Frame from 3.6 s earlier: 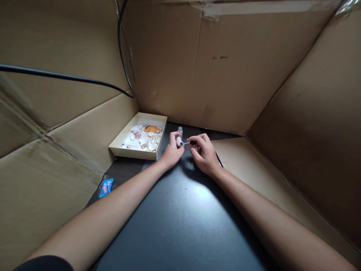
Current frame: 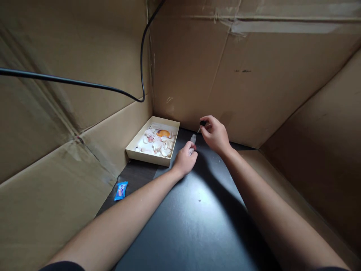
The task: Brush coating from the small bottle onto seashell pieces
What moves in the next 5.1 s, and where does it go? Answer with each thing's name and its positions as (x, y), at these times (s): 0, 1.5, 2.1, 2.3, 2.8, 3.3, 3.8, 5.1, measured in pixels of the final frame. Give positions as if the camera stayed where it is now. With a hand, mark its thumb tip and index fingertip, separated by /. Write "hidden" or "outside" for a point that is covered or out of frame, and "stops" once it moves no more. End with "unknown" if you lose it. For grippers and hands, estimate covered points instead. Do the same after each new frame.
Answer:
black bottle cap with brush: (202, 123) (195, 134) (201, 138) (203, 137) (206, 138) (205, 137) (205, 140) (203, 144)
small clear coating bottle: (193, 139) (193, 139) (196, 144) (197, 144) (198, 145) (198, 144) (198, 144) (196, 150)
right hand: (202, 128)/(200, 122) (195, 138)/(193, 133) (199, 137)/(199, 132) (201, 137)/(201, 133) (202, 138)/(207, 137) (203, 138)/(205, 134) (204, 136)/(206, 137) (201, 144)/(201, 146)

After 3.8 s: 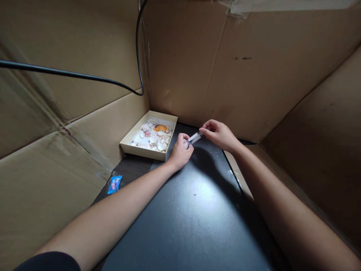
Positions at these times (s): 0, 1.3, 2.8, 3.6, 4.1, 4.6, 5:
right hand: (200, 130)/(203, 131) (197, 138)/(198, 140) (205, 128)/(204, 123) (203, 128)/(206, 126) (205, 128)/(201, 123) (203, 127)/(202, 129) (204, 128)/(202, 128)

